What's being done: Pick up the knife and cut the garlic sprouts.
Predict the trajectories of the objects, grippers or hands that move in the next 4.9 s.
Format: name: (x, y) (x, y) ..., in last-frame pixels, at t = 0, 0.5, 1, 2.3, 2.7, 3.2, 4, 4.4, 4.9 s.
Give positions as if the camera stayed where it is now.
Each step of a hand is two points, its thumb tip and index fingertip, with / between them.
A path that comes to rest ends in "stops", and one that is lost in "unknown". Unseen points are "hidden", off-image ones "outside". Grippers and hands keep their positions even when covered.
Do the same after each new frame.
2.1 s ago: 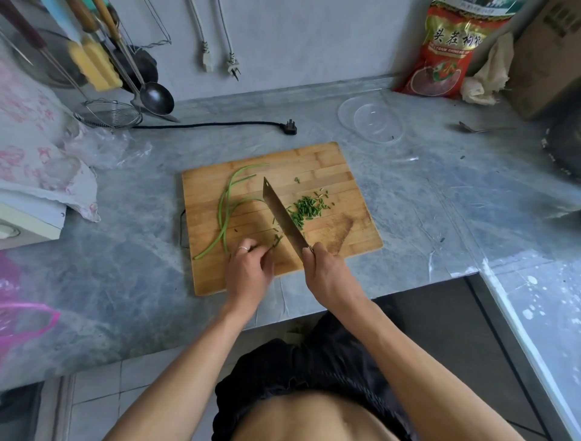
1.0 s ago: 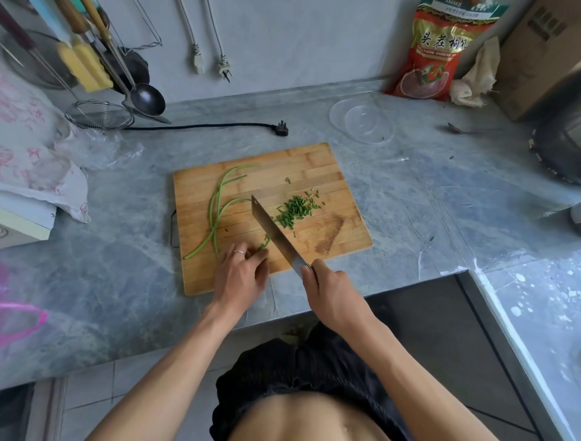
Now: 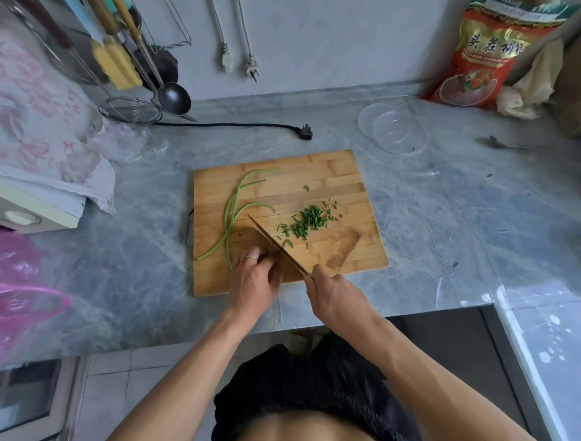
steel cleaver with blue handle: (282, 250) (280, 238) (308, 240) (308, 246) (277, 262) (275, 264) (303, 246) stops
short garlic sprout piece: (272, 255) (277, 253) (272, 256) (265, 265) (267, 261) (268, 259) (277, 246) (271, 257) (271, 257)
left hand: (273, 270)/(273, 263) (274, 270)/(278, 263) (272, 246)/(276, 242) (260, 236)/(264, 232) (268, 264)/(271, 258) (265, 262)/(267, 260) (282, 246)/(276, 241) (278, 247)/(268, 247) (264, 245)/(261, 241)
right hand: (308, 276)/(321, 283) (300, 259)/(311, 269) (324, 258)/(331, 282) (321, 275)/(323, 272) (297, 287)/(305, 309) (292, 290)/(301, 313) (316, 275)/(319, 297) (318, 272)/(319, 292) (321, 275)/(327, 298)

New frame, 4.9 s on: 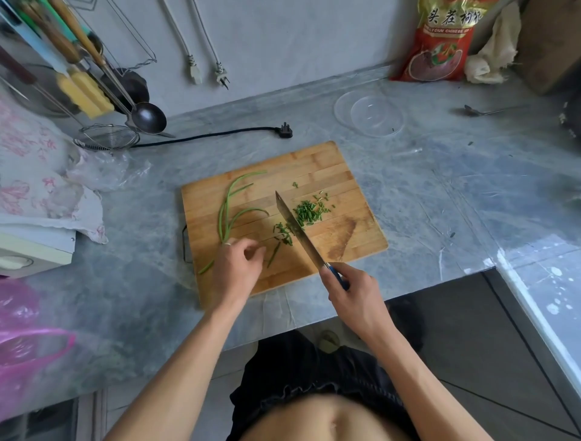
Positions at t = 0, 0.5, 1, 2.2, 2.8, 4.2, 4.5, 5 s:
steel cleaver with blue handle: (305, 241) (300, 249) (285, 261) (284, 243) (273, 248) (276, 218) (276, 237) (283, 258)
left hand: (262, 247)/(258, 244) (272, 256)/(274, 250) (268, 278)/(268, 260) (274, 272)/(273, 264) (271, 273)/(271, 265) (273, 274)/(272, 259) (271, 273)/(271, 262) (278, 277)/(275, 267)
right hand: (324, 267)/(333, 288) (318, 273)/(328, 295) (307, 285)/(321, 306) (299, 269)/(310, 280) (293, 271)/(304, 279) (295, 238)/(301, 255) (298, 259)/(310, 272) (307, 278)/(319, 286)

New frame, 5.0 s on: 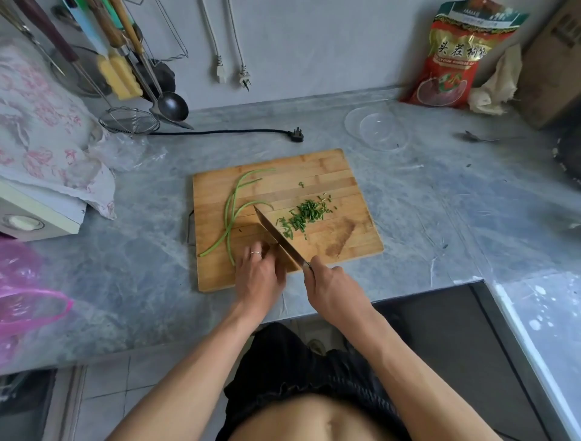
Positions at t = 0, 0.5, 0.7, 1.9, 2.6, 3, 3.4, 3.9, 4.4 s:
steel cleaver with blue handle: (285, 245) (293, 237) (286, 241) (285, 252) (270, 250) (277, 247) (298, 238) (289, 248) (278, 252)
left hand: (277, 267)/(275, 257) (278, 264)/(274, 254) (273, 262)/(271, 250) (265, 269)/(265, 262) (267, 268)/(269, 262) (268, 269)/(269, 258) (271, 253)/(273, 250) (261, 259)/(265, 250) (266, 270)/(270, 256)
right hand: (306, 266)/(316, 274) (307, 260)/(316, 270) (306, 263)/(316, 276) (308, 277)/(320, 293) (291, 277)/(302, 283) (297, 271)/(305, 281) (314, 262)/(321, 278) (311, 275)/(323, 291) (302, 275)/(313, 283)

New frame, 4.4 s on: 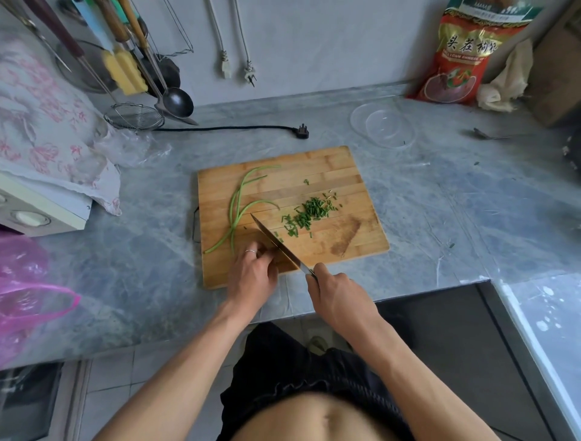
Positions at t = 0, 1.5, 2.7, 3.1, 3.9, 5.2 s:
steel cleaver with blue handle: (284, 250) (275, 248) (266, 235) (253, 219) (298, 225) (307, 200)
left hand: (272, 268)/(275, 254) (265, 268)/(267, 260) (271, 277)/(269, 271) (265, 271)/(268, 268) (262, 245)/(267, 244) (287, 246)/(287, 242)
right hand: (308, 273)/(319, 282) (297, 272)/(309, 282) (283, 260)/(294, 267) (271, 242)/(281, 254) (313, 247)/(318, 267) (298, 241)/(308, 238)

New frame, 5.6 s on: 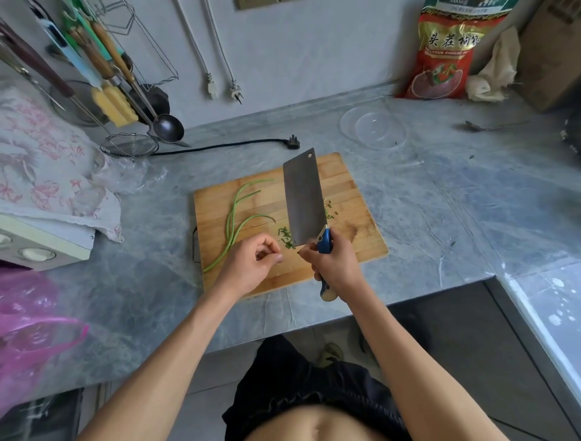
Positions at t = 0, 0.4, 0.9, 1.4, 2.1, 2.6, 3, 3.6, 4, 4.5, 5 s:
steel cleaver with blue handle: (308, 207) (301, 188) (309, 192) (292, 223) (303, 243) (332, 235) (330, 230) (347, 242) (308, 233) (304, 245) (296, 215)
pile of chopped garlic sprouts: (329, 214) (329, 214) (329, 214) (329, 214) (329, 214) (300, 223) (298, 229) (308, 221) (317, 212) (303, 200) (266, 146)
left hand: (280, 257)/(278, 255) (281, 230)/(280, 229) (265, 249)/(270, 245) (247, 278)/(251, 266) (266, 273)/(264, 242) (296, 232)/(277, 224) (263, 244)/(259, 236) (299, 234)/(286, 221) (246, 239)/(251, 225) (301, 217)/(304, 211) (260, 225)/(266, 217)
right hand: (304, 249)/(314, 245) (308, 222)/(313, 218) (312, 233)/(321, 227) (311, 233)/(318, 252) (317, 254)/(324, 273) (347, 251)/(352, 272) (348, 244)/(347, 268) (365, 258)/(363, 283) (327, 263)/(331, 255) (320, 270)/(320, 259) (313, 232)/(310, 247)

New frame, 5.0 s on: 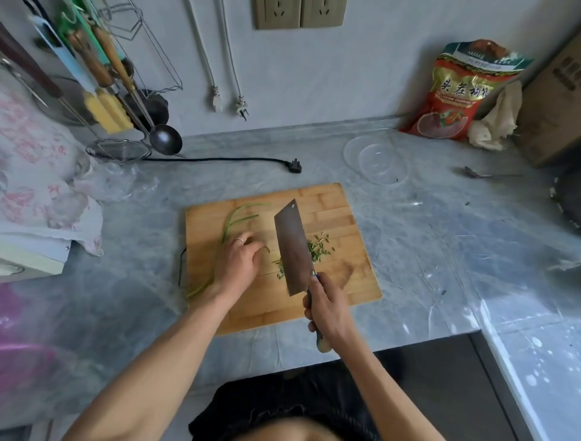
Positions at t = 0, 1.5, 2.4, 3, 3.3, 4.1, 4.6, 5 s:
steel cleaver with blue handle: (296, 256) (307, 245) (320, 255) (319, 245) (342, 244) (367, 242) (363, 234) (348, 228)
pile of chopped garlic sprouts: (314, 250) (314, 250) (314, 250) (343, 258) (355, 261) (371, 236) (372, 227) (372, 226)
curved garlic sprout: (231, 257) (230, 278) (230, 252) stops
left hand: (255, 253)/(262, 246) (226, 258)/(242, 239) (261, 274)/(260, 255) (295, 285)/(275, 261) (318, 273)/(285, 236) (348, 248)/(310, 214) (323, 239)/(301, 216) (327, 237)/(315, 222)
right hand: (312, 276)/(307, 292) (316, 262)/(316, 279) (336, 270)/(339, 286) (339, 260)/(345, 274) (360, 264)/(366, 280) (380, 261)/(376, 276) (373, 255)/(377, 271) (360, 251)/(363, 263)

